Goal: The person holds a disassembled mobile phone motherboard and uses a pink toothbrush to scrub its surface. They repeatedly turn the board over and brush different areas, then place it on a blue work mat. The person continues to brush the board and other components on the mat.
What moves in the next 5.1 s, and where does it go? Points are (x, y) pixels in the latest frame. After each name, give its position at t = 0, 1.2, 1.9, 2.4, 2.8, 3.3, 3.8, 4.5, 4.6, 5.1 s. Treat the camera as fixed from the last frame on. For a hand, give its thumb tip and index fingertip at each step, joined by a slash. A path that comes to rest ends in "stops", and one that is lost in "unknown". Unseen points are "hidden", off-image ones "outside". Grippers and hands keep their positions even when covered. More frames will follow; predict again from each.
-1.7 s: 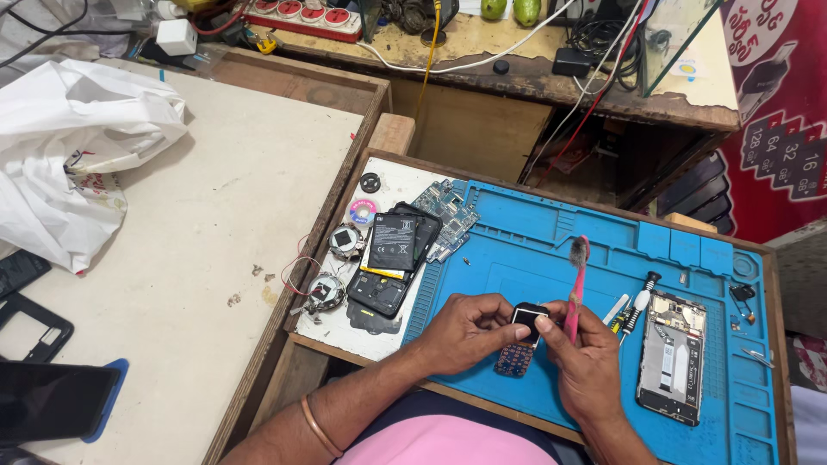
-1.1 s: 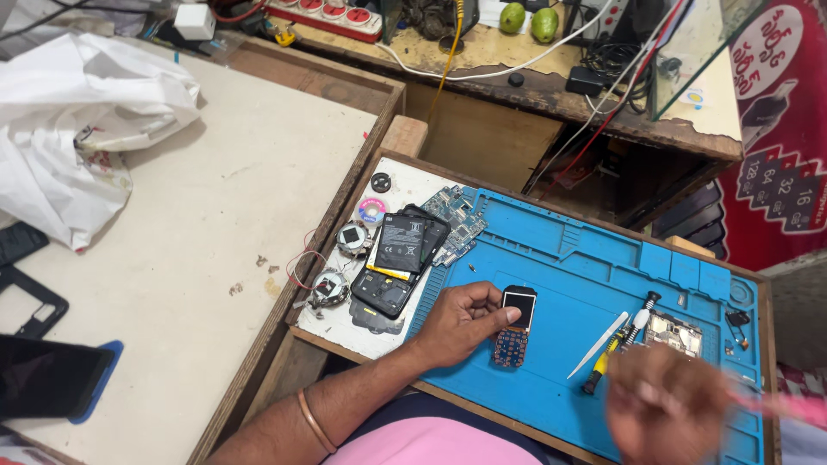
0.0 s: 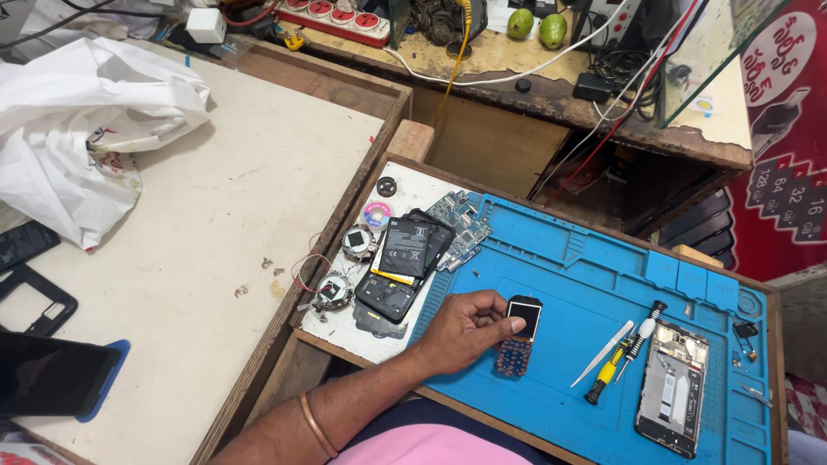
keypad phone motherboard with small screen: (518, 337) (513, 325) (514, 330) (515, 329) (517, 334) (521, 331) (524, 330) (522, 327) (520, 327) (515, 317)
pink toothbrush: hidden (573, 314) (576, 312) (575, 313) (573, 311) (580, 309) (587, 310) (556, 327) (548, 328) (602, 298)
left hand: (517, 326)/(511, 330) (510, 310)/(508, 312) (511, 315)/(509, 316) (512, 314)/(510, 316) (514, 318)/(514, 320) (515, 319)/(525, 308) (512, 316)/(524, 306) (511, 314)/(523, 320) (521, 321)/(523, 317) (510, 305)/(516, 310)
right hand: (699, 436)/(696, 447) (528, 343)/(526, 324) (533, 341)/(527, 332) (536, 340)/(527, 331) (537, 336)/(531, 329) (542, 334)/(537, 327) (543, 335)/(542, 324) (533, 344)/(535, 317) (531, 346)/(532, 319) (561, 334)/(563, 319)

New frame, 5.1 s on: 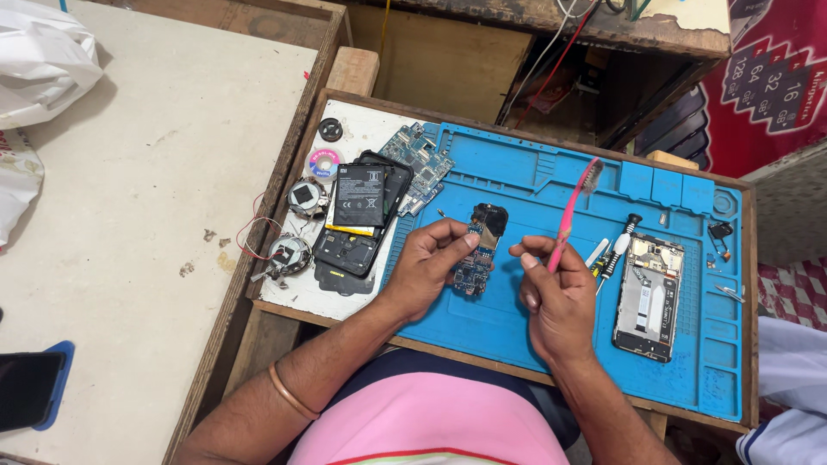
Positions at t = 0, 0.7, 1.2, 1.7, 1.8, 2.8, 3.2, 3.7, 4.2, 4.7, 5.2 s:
keypad phone motherboard with small screen: (479, 249) (484, 277) (489, 282) (490, 284) stops
left hand: (474, 238)/(481, 242) (486, 265)/(485, 271) (490, 273)/(489, 277) (492, 274)/(488, 279) (494, 277)/(493, 280) (495, 276)/(496, 278) (492, 270)/(501, 261) (487, 257)/(498, 251) stops
right hand: (528, 260)/(529, 245) (519, 261)/(523, 252) (527, 258)/(529, 258) (528, 260)/(529, 257) (527, 260)/(529, 258) (524, 261)/(525, 259) (526, 259)/(529, 257) (520, 261)/(524, 259) stops

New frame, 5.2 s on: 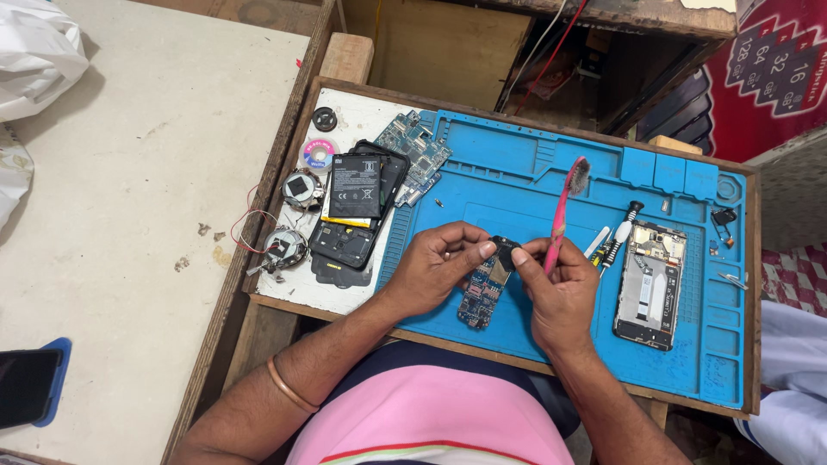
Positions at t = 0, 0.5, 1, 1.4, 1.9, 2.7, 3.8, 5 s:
keypad phone motherboard with small screen: (487, 283) (484, 281) (482, 267) (486, 272) (489, 272) (489, 255) (469, 232) (472, 246)
pink toothbrush: (560, 218) (553, 219) (531, 217) (531, 220) (535, 219) (531, 215) (485, 223) (471, 208)
left hand: (487, 251)/(495, 248) (487, 252)/(491, 248) (475, 233)/(482, 233) (480, 238)/(485, 239) (480, 241)/(487, 235) (482, 242)/(487, 240) (462, 219)/(472, 222) (466, 232)/(469, 239)
right hand: (517, 255)/(520, 253) (514, 255)/(518, 253) (504, 261)/(505, 240) (505, 261)/(506, 252) (506, 259)/(509, 249) (505, 260)/(506, 241) (482, 278)/(484, 239) unknown

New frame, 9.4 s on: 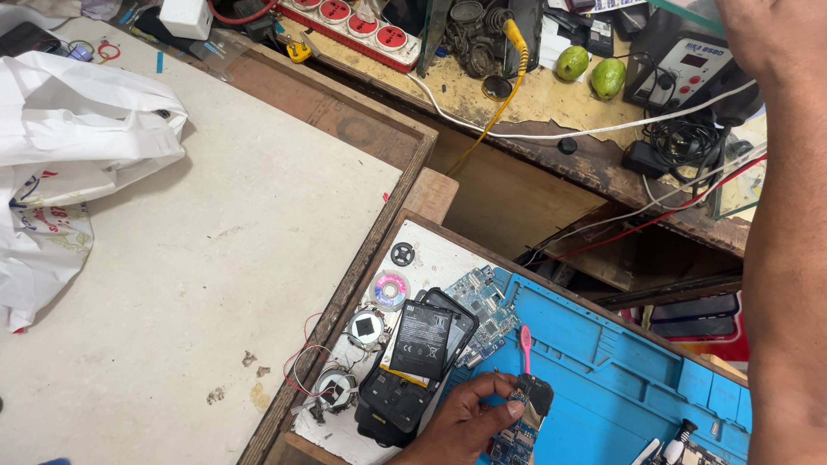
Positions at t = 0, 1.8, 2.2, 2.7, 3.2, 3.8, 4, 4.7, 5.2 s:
right hand: outside/(738, 2) (752, 11)/(743, 7) outside outside outside (758, 4)/outside (752, 4)/outside outside (746, 3)/(755, 9)

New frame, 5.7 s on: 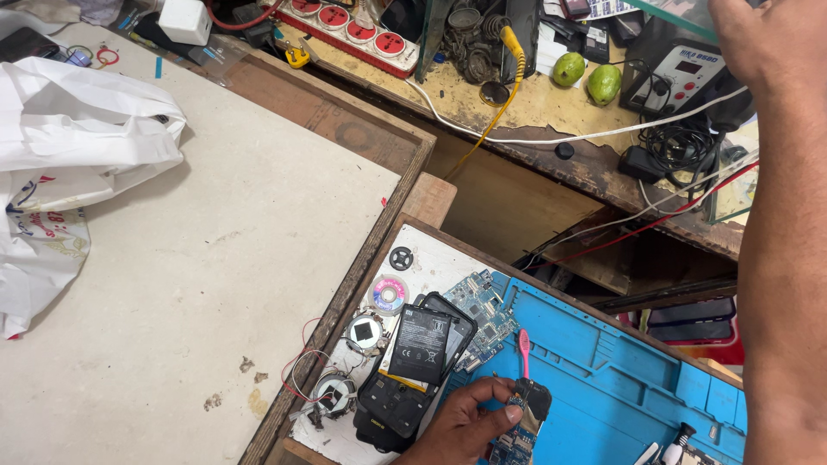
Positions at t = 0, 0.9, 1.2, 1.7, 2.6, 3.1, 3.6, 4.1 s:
keypad phone motherboard with small screen: (519, 425) (523, 437) (523, 435) outside outside outside outside outside
left hand: (515, 410)/(518, 412) (522, 419)/(526, 422) (525, 420)/(526, 418) outside outside/(555, 463) outside outside outside/(548, 464)
right hand: outside/(740, 1) (654, 184)/(687, 155) (616, 380)/(619, 356) outside outside outside outside outside

